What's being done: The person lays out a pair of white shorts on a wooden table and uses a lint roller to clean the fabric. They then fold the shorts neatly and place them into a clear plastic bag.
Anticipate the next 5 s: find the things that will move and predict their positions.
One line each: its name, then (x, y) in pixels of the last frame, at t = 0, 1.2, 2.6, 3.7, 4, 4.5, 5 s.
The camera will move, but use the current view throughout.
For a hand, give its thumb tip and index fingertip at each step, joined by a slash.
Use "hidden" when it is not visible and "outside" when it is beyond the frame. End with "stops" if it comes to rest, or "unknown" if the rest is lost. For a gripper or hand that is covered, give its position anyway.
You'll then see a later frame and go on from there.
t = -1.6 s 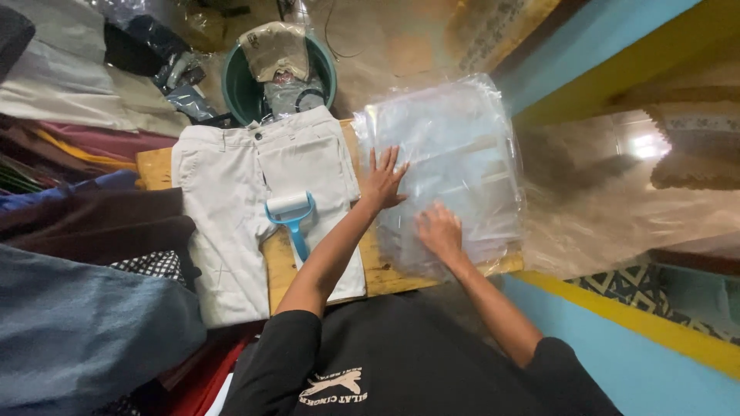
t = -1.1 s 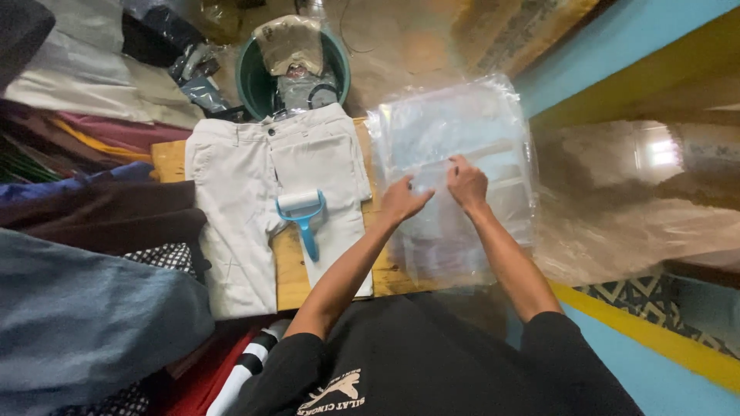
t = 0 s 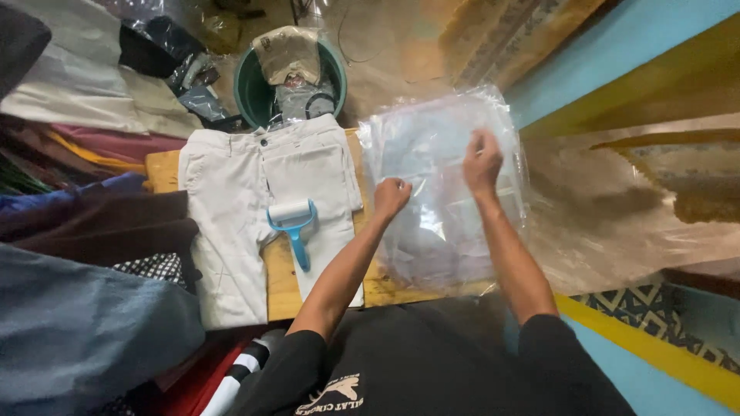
left hand: (409, 185)/(403, 187) (409, 188)/(404, 188) (409, 191)/(403, 191) (403, 159)/(398, 138) (405, 159)/(400, 133) (414, 161)/(405, 134) (406, 162)/(398, 141)
right hand: (477, 139)/(474, 136) (419, 180)/(424, 177) (462, 220)/(454, 207) (449, 186)/(448, 204) (419, 209)/(423, 214) (452, 205)/(468, 194) (464, 195)/(467, 197)

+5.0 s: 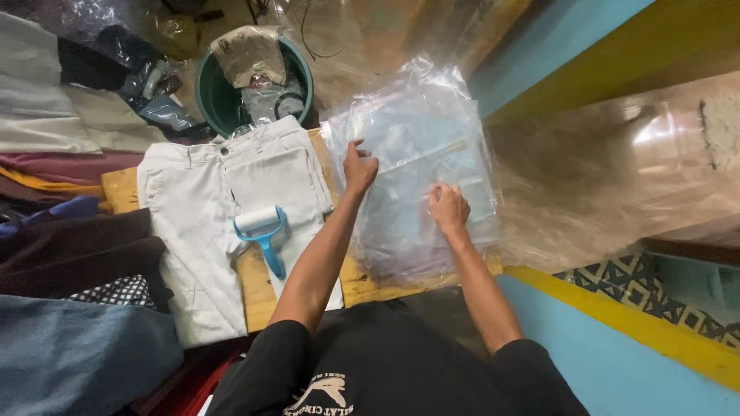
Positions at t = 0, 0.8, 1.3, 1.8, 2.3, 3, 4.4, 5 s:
blue lint roller: (262, 236) (262, 236) (262, 236) (262, 236) (254, 231) (415, 166) (400, 166) (400, 166)
left hand: (372, 160)/(362, 139) (357, 160)/(346, 152) (400, 217)/(398, 189) (308, 216)/(298, 199) (266, 246)/(245, 233) (421, 194)/(412, 171) (198, 265)/(180, 258) (167, 255)/(181, 255)
right hand: (432, 189)/(435, 190) (438, 173)/(442, 182) (429, 172)/(445, 172) (403, 200)/(426, 178) (400, 199)/(438, 175) (427, 200)/(450, 185) (249, 232)/(253, 205) (212, 264)/(221, 265)

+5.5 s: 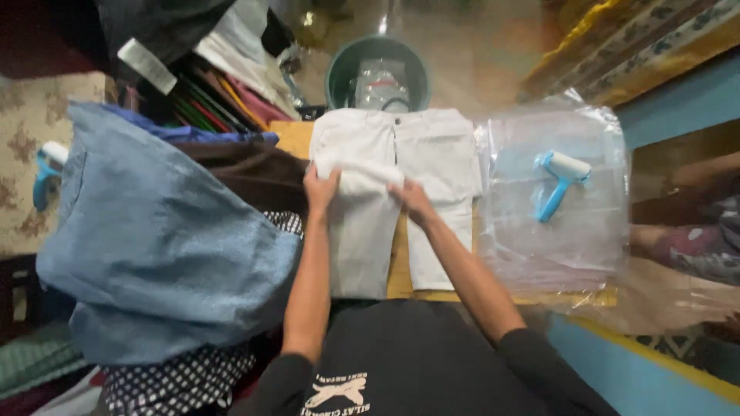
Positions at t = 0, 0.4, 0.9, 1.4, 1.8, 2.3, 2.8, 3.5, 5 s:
blue lint roller: (563, 179) (563, 179) (563, 179) (563, 179) (563, 179) (563, 179) (563, 179) (567, 188) (335, 146)
left hand: (343, 167)/(330, 162) (346, 185)/(327, 174) (339, 152)/(328, 140) (339, 191)/(332, 183) (337, 197)/(326, 197) (341, 220)/(328, 212) (331, 255)/(321, 248) (380, 266)/(374, 261) (337, 148)/(326, 153)
right hand: (383, 188)/(388, 182) (388, 187)/(396, 181) (381, 152)/(395, 153) (373, 206)/(386, 193) (374, 225)/(378, 212) (371, 260)/(378, 256) (368, 285)/(374, 285) (548, 205)/(565, 205) (376, 182)/(391, 138)

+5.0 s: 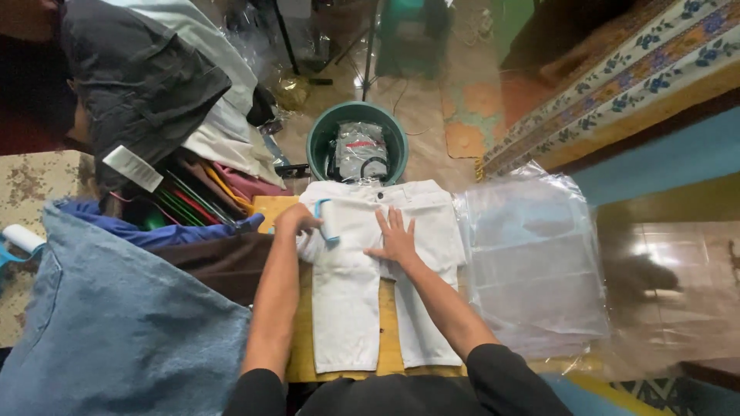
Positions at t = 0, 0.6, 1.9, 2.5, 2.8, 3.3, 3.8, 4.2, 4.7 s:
white trousers: (383, 263) (383, 263) (383, 263) (383, 263) (383, 263) (384, 263) (381, 266) (383, 294) (381, 302)
blue lint roller: (323, 221) (325, 233) (348, 382) (449, 299) (545, 257) (540, 262) stops
left hand: (324, 221)/(313, 226) (324, 233)/(320, 236) (348, 380)/(342, 381) (454, 315)/(447, 308) (398, 288)/(389, 275) (373, 295)/(368, 289) (358, 293)/(351, 293) (370, 346)/(357, 343) (389, 275)/(369, 263)
right hand: (365, 253)/(377, 209) (363, 252)/(375, 209) (423, 355)/(429, 325) (448, 348)/(449, 331) (522, 296)/(527, 292) (532, 288)/(545, 291) (415, 278)/(422, 269) (415, 327)/(416, 325) (409, 271)/(419, 254)

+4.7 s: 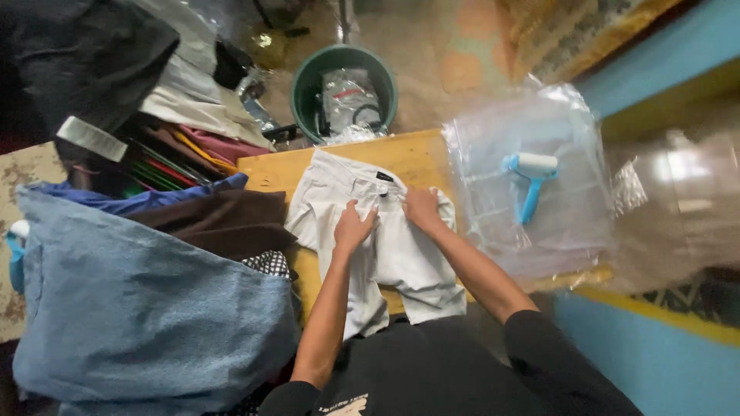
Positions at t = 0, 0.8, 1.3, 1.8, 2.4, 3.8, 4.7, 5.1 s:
white trousers: (377, 240) (434, 351) (446, 368) (468, 382) (388, 220) (387, 204) stops
blue lint roller: (534, 179) (534, 179) (534, 179) (534, 179) (534, 179) (534, 175) (309, 207) (317, 237)
left hand: (376, 211)/(357, 203) (405, 337)/(403, 324) (355, 362)/(359, 337) (325, 358)/(344, 324) (305, 136)/(276, 118) (332, 212)/(313, 194) (320, 208)/(324, 217) (322, 239)/(325, 254)
right hand: (402, 208)/(410, 189) (441, 307)/(426, 280) (470, 344)/(473, 337) (520, 316)/(503, 306) (425, 149)/(438, 120) (522, 195)/(542, 191) (399, 208)/(405, 183) (414, 234)/(418, 213)

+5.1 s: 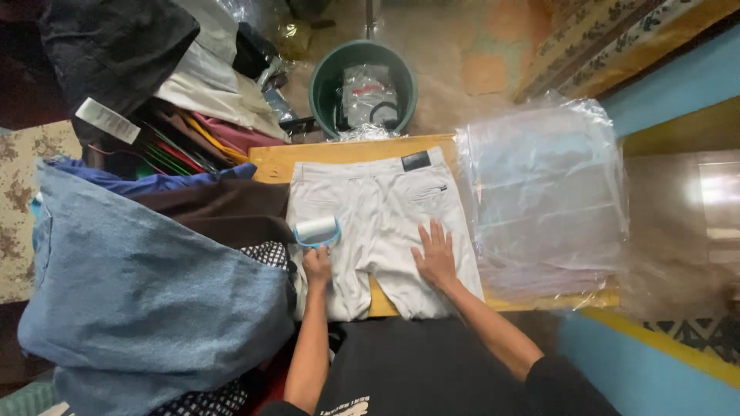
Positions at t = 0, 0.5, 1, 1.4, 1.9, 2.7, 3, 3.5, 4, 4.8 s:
blue lint roller: (317, 238) (398, 174) (322, 181) (308, 205) (314, 199) (336, 209) (363, 179) (421, 196) (411, 191) (371, 200)
left hand: (322, 240)/(324, 255) (391, 170)/(388, 179) (323, 175)/(315, 183) (304, 208)/(308, 218) (314, 200)/(315, 214) (331, 207)/(326, 210) (360, 185)/(351, 182) (424, 204)/(423, 203) (414, 197)/(413, 196) (359, 198)/(362, 208)
right hand: (413, 244)/(419, 223) (415, 195)/(426, 152) (412, 196)/(425, 155) (414, 195)/(424, 158) (401, 210)/(420, 185) (422, 244)/(429, 222) (418, 244)/(434, 220) (415, 244)/(425, 224) (512, 226)/(532, 209) (429, 232)/(429, 212)

